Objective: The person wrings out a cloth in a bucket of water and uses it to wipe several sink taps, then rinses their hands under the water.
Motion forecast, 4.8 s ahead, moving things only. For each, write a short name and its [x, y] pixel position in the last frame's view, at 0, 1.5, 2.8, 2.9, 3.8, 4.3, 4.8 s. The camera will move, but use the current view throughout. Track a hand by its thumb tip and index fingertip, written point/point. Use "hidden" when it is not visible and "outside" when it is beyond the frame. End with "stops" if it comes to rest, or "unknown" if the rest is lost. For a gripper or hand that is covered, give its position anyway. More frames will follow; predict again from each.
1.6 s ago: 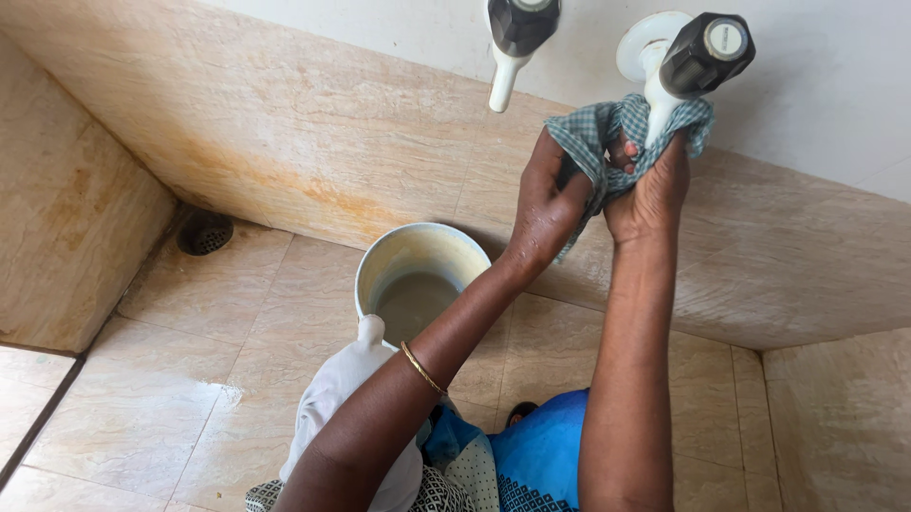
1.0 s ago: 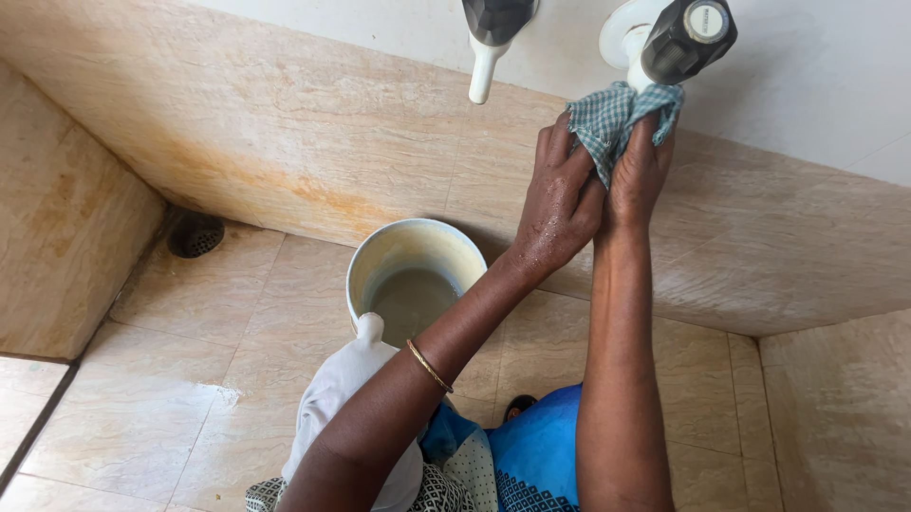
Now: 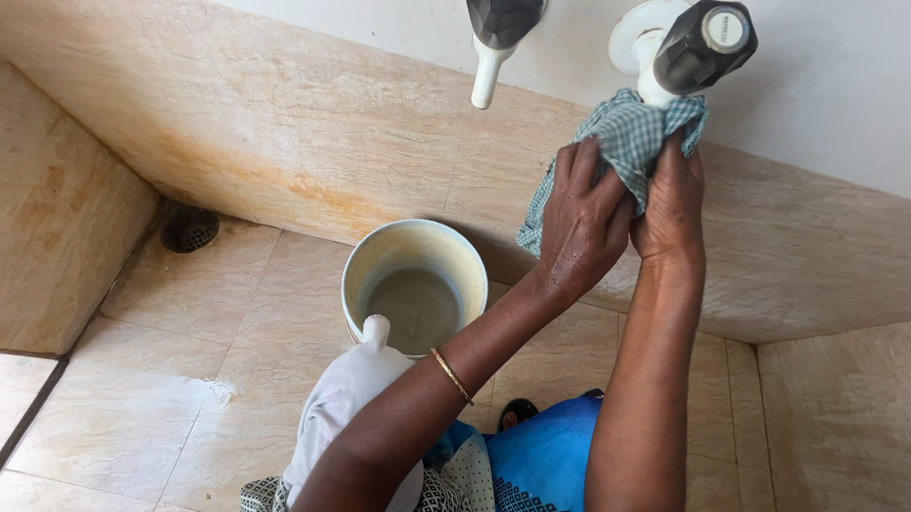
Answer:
teal checked cloth: [629, 138] [633, 132] [623, 135] [618, 139] [593, 202] [615, 275] [788, 275]
left hand: [628, 194]/[635, 155] [619, 177]/[619, 118] [614, 186]/[625, 131] [609, 186]/[621, 132] [581, 178]/[601, 140] [617, 242]/[656, 214] [837, 225]/[884, 209]
right hand: [680, 118]/[648, 100] [684, 111]/[651, 98] [652, 133]/[662, 101] [647, 128]/[643, 109] outside outside outside

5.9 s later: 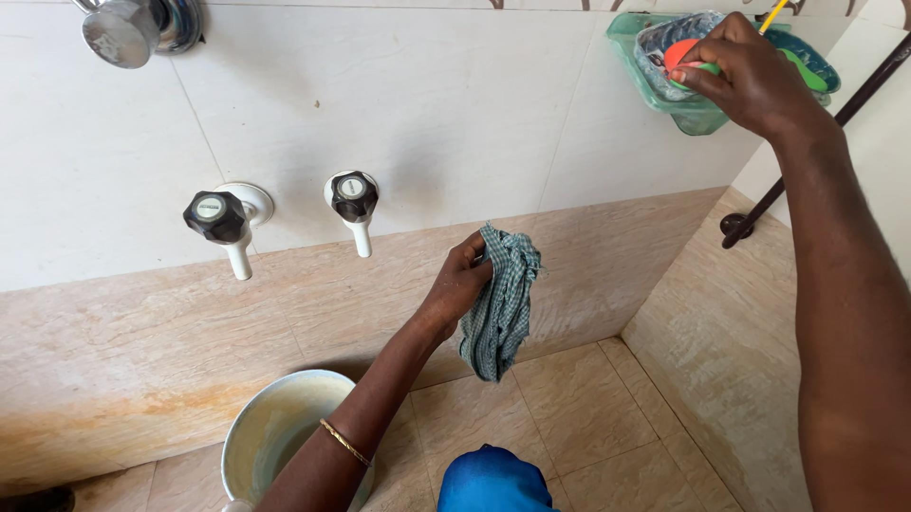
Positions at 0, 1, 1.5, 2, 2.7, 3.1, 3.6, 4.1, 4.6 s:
teal checked cloth: [503, 299] [392, 290] [405, 297] [429, 312] [358, 314] [308, 447] stops
small green soap bar: [693, 73] [407, 241] [416, 219] [427, 250] hidden hidden hidden [283, 261] [289, 282]
left hand: [497, 261]/[512, 247] [358, 288]/[370, 259] [375, 302]/[380, 270] [410, 306]/[415, 280] [333, 315]/[334, 291] [330, 346]/[324, 353] [257, 308]/[292, 278] [263, 241]/[280, 248] [363, 276]/[358, 251]
right hand: [679, 84]/[693, 69] [406, 233]/[400, 219] [411, 228]/[418, 185] [421, 221]/[418, 229] [390, 276]/[385, 269] [382, 272]/[378, 293] [265, 354]/[261, 307] [326, 284]/[317, 263] [374, 265]/[364, 241]

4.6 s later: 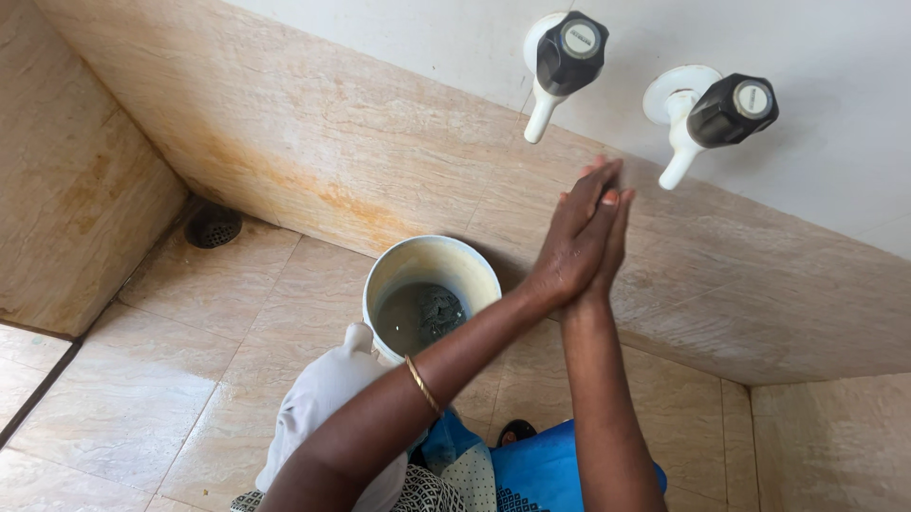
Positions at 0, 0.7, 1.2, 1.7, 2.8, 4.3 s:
small green soap bar: [526, 157] [514, 189] [519, 175] [531, 171] [548, 191] hidden
black tap knob: [571, 53] [584, 49] [571, 55] [579, 57] [588, 61] [588, 61]
left hand: [609, 200]/[609, 170] [499, 138]/[540, 121] [506, 127]/[555, 111] [519, 124]/[566, 110] [545, 139]/[586, 129] [590, 226]/[585, 173]
right hand: [634, 197]/[617, 162] [552, 59]/[591, 39] [544, 43]/[570, 42] [543, 64]/[575, 62] [637, 126]/[646, 96] [604, 230]/[556, 195]

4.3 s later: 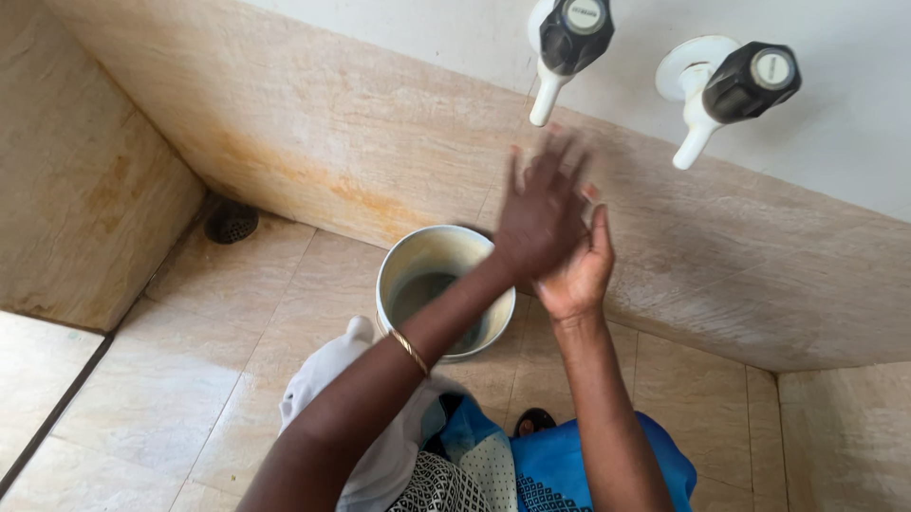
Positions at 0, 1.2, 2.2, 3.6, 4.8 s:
left hand: [588, 205]/[582, 152] [575, 200]/[578, 150] [627, 237]/[628, 185] [555, 158]/[565, 160] [563, 159]/[572, 164]
right hand: [603, 209]/[553, 176] [604, 208]/[557, 174] [625, 208]/[576, 170] [662, 69]/[741, 41] [657, 107]/[685, 88]

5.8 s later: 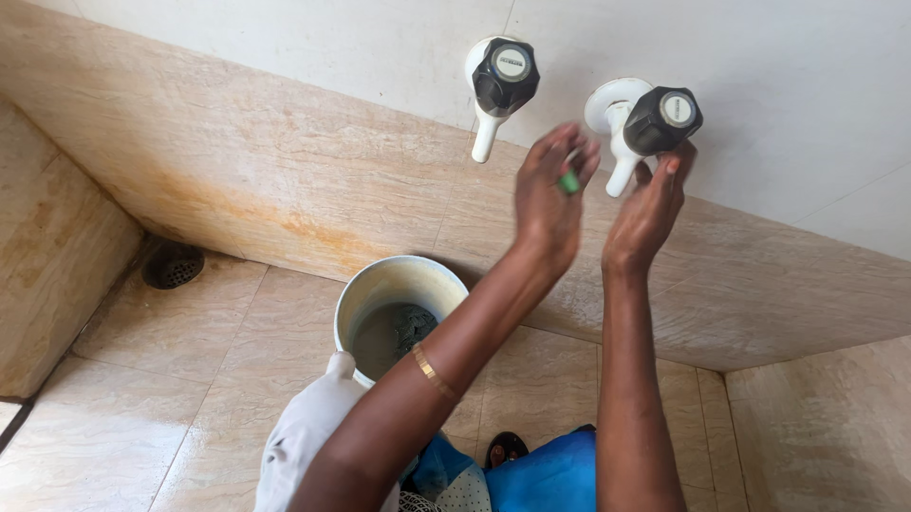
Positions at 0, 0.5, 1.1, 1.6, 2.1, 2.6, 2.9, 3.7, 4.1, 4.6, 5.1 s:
small green soap bar: [569, 182] [652, 170] [646, 172] [642, 174] [666, 184] [628, 225] [637, 225] stops
left hand: [561, 140]/[571, 128] [625, 81]/[660, 78] [614, 89]/[645, 101] [617, 92]/[654, 99] [666, 130]/[648, 83] [625, 150]/[605, 120] [609, 157]/[615, 152] [620, 161]/[623, 159] [617, 158]/[624, 158] [625, 165]/[622, 161] [627, 156]/[627, 160]
right hand: [665, 166]/[661, 127] [667, 163]/[667, 119] [668, 167]/[643, 142] [676, 160]/[637, 142] [678, 169]/[639, 140] [659, 175]/[645, 179] [667, 174]/[659, 179] stops

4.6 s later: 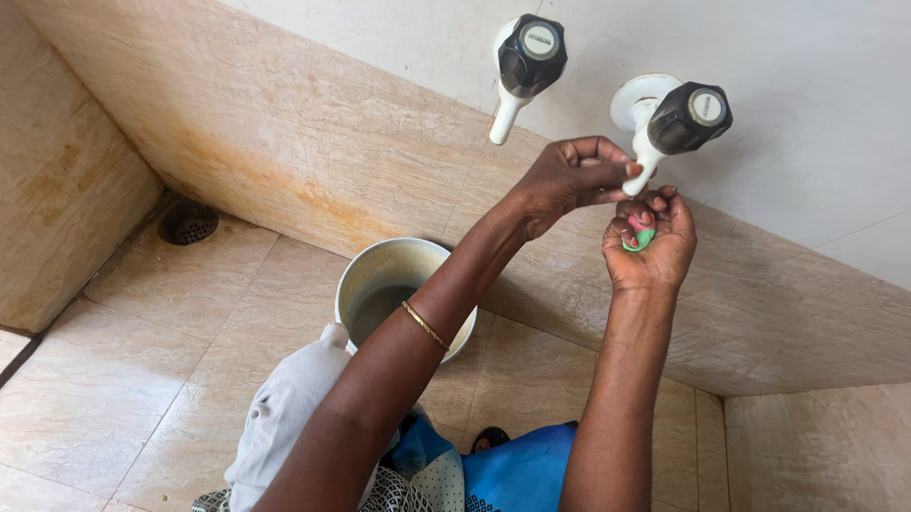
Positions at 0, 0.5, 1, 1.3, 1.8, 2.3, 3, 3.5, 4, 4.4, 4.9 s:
small green soap bar: [639, 238] [637, 241] [640, 242] [642, 244] [637, 244] [634, 241] hidden hidden hidden [472, 166] [454, 151]
left hand: [631, 173]/[629, 169] [634, 164]/[634, 168] [618, 165]/[618, 171] [630, 164]/[624, 163] [626, 165]/[628, 165] [633, 154]/[643, 164] [527, 145]/[546, 137] [508, 158]/[526, 155] [504, 175]/[523, 168] [446, 120]/[478, 106] [434, 94]/[449, 141]
right hand: [674, 194]/[668, 196] [673, 198]/[665, 198] [677, 197]/[671, 200] [673, 197]/[668, 202] [669, 197]/[662, 200] [662, 196]/[653, 195] [546, 197]/[535, 180] [532, 193]/[524, 172] [522, 176]/[498, 188] [507, 105]/[597, 55] [501, 81]/[524, 81]

